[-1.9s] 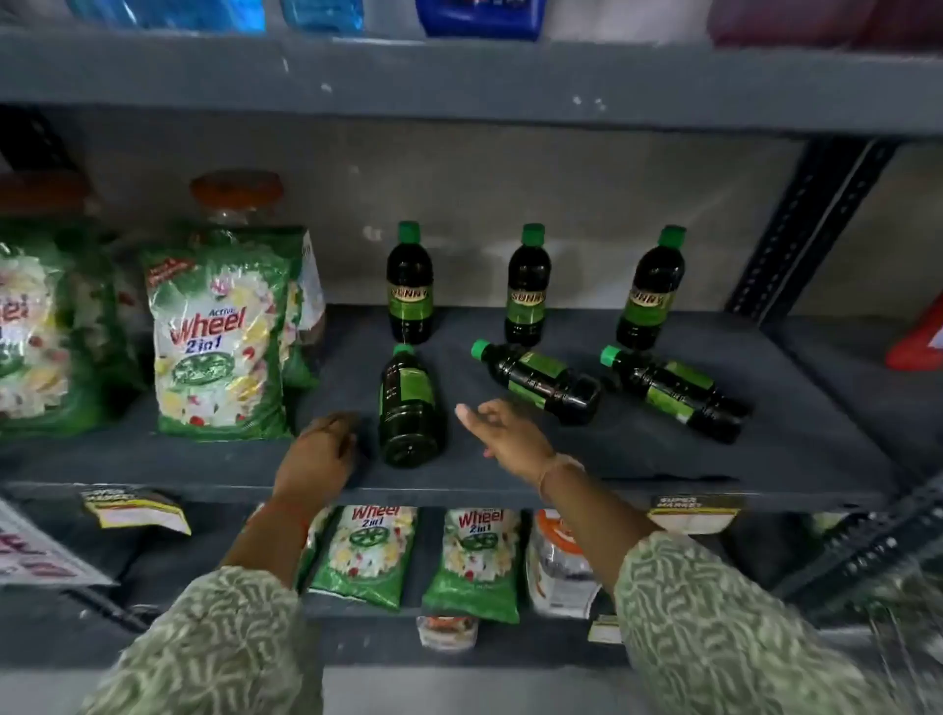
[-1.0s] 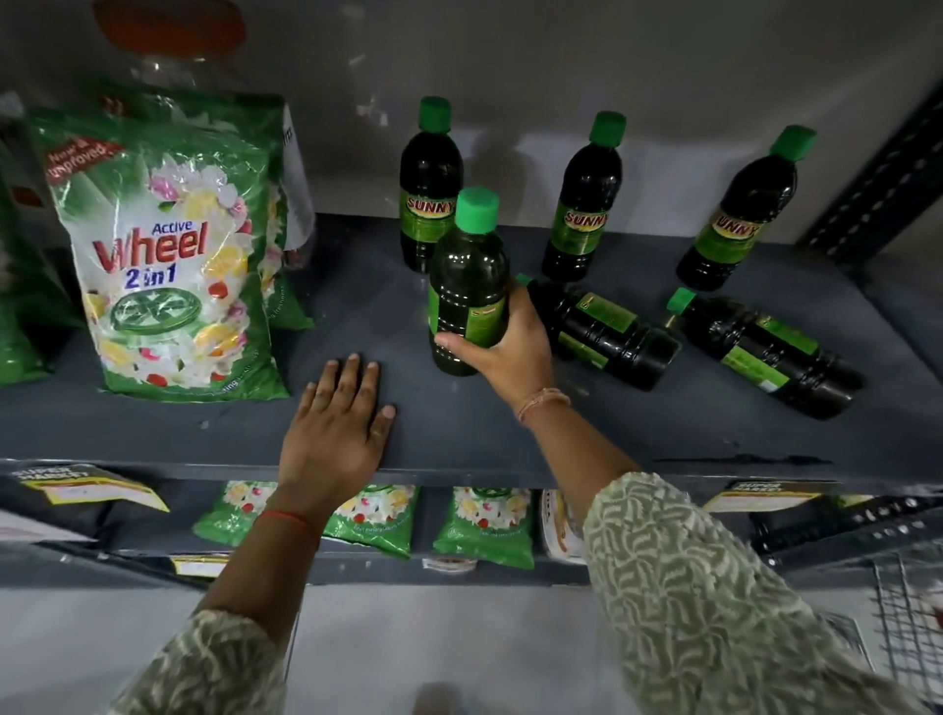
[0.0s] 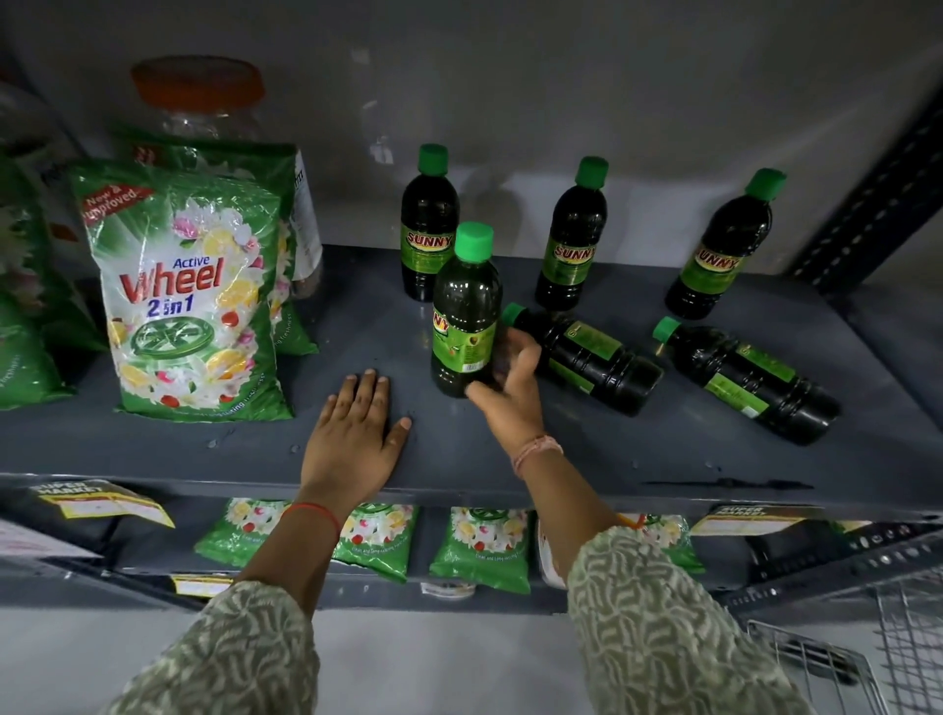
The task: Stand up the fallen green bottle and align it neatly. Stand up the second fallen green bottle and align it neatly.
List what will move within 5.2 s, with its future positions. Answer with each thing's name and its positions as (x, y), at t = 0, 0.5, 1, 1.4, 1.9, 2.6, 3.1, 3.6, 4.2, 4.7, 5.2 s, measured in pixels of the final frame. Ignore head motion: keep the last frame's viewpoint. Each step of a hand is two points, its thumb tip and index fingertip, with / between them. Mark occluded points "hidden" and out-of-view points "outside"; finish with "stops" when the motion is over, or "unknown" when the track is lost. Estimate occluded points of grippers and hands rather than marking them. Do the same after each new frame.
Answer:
dark Sunny bottle with green cap: (466, 314) (474, 316) (491, 310) (510, 364) (517, 391) (532, 399) stops
dark Sunny bottle with green cap: (585, 360) (585, 360) (585, 360) (585, 360) (585, 360) (581, 356) (598, 299) (600, 306) (596, 316) stops
left hand: (408, 416)/(381, 370) (407, 419)/(381, 370) (411, 413)/(381, 370) (403, 416)/(380, 373) (402, 417)/(379, 375) (433, 408)/(415, 367) stops
right hand: (454, 384)/(497, 340) (463, 389)/(491, 334) (473, 380)/(501, 340) (491, 439)/(519, 397) (500, 473)/(528, 421) (567, 387)/(595, 350) (544, 344)/(613, 331) (551, 369)/(606, 325) (586, 385)/(596, 344) (576, 389)/(602, 347) (570, 410)/(644, 327)

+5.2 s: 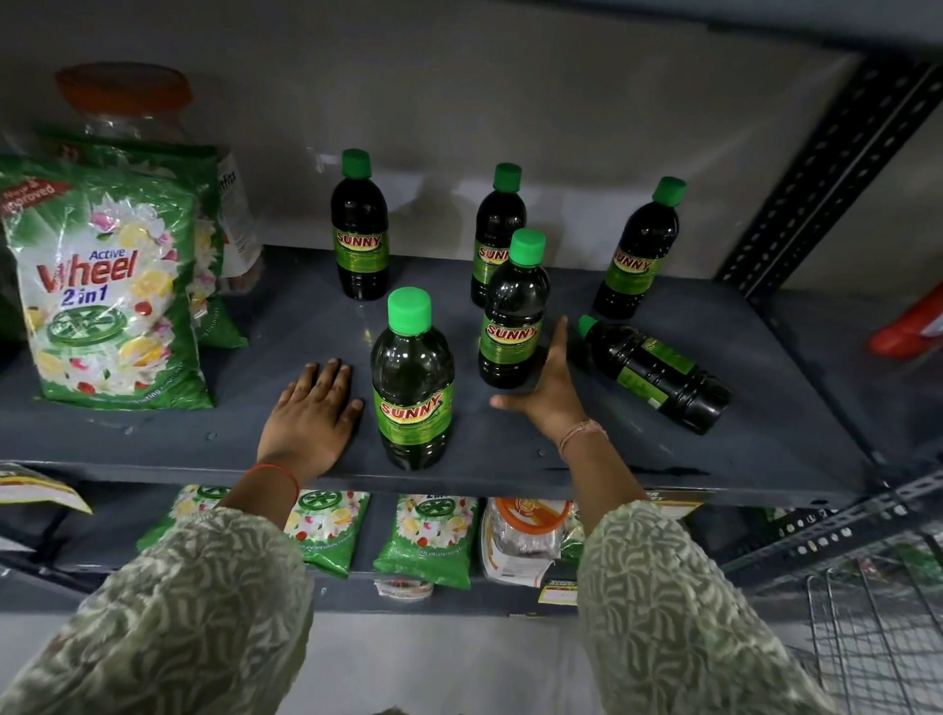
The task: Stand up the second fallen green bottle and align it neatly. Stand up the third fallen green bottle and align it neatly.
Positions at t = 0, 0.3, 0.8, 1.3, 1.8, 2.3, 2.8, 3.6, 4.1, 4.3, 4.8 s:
dark Sunny bottle with green cap: (514, 311) (513, 311) (518, 372) (540, 377) (515, 392) stops
dark Sunny bottle with green cap: (656, 373) (656, 373) (656, 373) (656, 373) (646, 369) (622, 314) (622, 321) (604, 319) stops
left hand: (356, 399)/(344, 359) (356, 398)/(344, 358) (357, 398)/(344, 360) (382, 405)/(371, 366) (370, 420)/(361, 382) (371, 424)/(361, 387) (375, 422)/(364, 380) stops
right hand: (486, 401)/(561, 324) (478, 386)/(520, 335) (477, 450)/(521, 406) (492, 466)/(559, 398) (625, 403)/(661, 350) (577, 331)/(640, 320) (571, 353)/(635, 322) (577, 385)/(599, 352) (575, 385)/(604, 354) (575, 388)/(598, 352) (551, 414)/(641, 348)

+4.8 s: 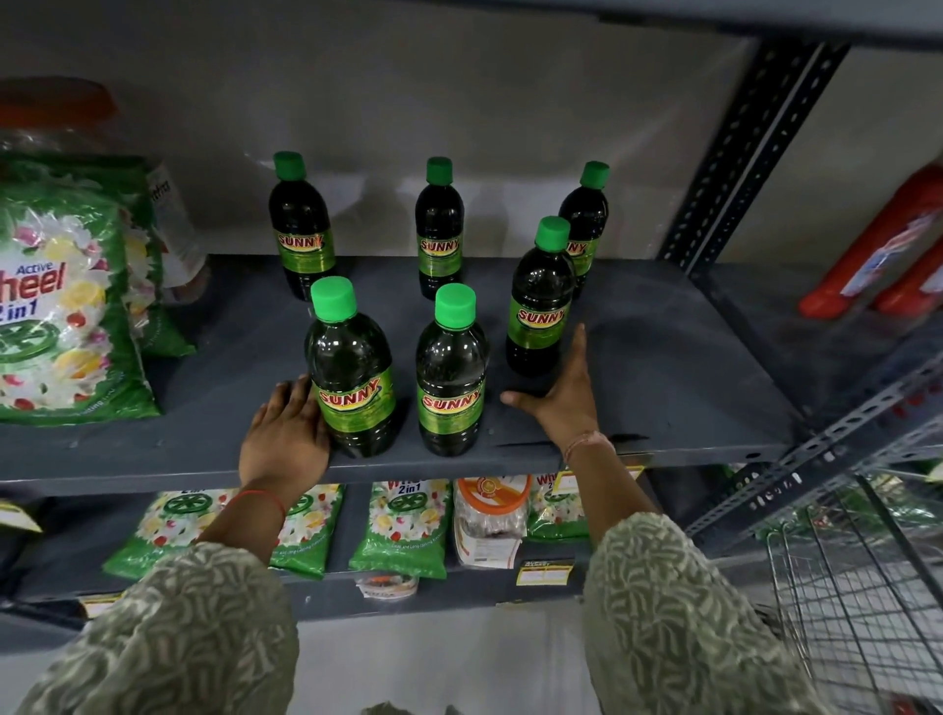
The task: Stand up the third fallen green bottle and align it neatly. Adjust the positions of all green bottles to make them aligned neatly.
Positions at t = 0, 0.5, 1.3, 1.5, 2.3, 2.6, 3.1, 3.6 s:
dark Sunny bottle with green cap: (349, 370) (349, 370) (349, 370) (349, 370) (349, 370) (349, 370) (315, 376) (253, 376)
dark Sunny bottle with green cap: (452, 373) (452, 373) (452, 373) (452, 373) (488, 365) (496, 365) (487, 365) (471, 369)
dark Sunny bottle with green cap: (541, 299) (542, 300) (551, 366) (549, 366) (655, 369) (667, 374) stops
left hand: (321, 414)/(316, 372) (322, 412)/(315, 375) (319, 454)/(315, 460) (483, 470)/(421, 423) (512, 442)/(470, 411) (417, 452)/(322, 440) (362, 439)/(311, 407) (310, 449)/(254, 407)
right hand: (498, 394)/(579, 325) (506, 367)/(545, 350) (507, 448)/(586, 387) (514, 448)/(556, 405) (616, 448)/(656, 407) (517, 453)/(571, 395) (460, 446)/(496, 392) (442, 450)/(476, 404)

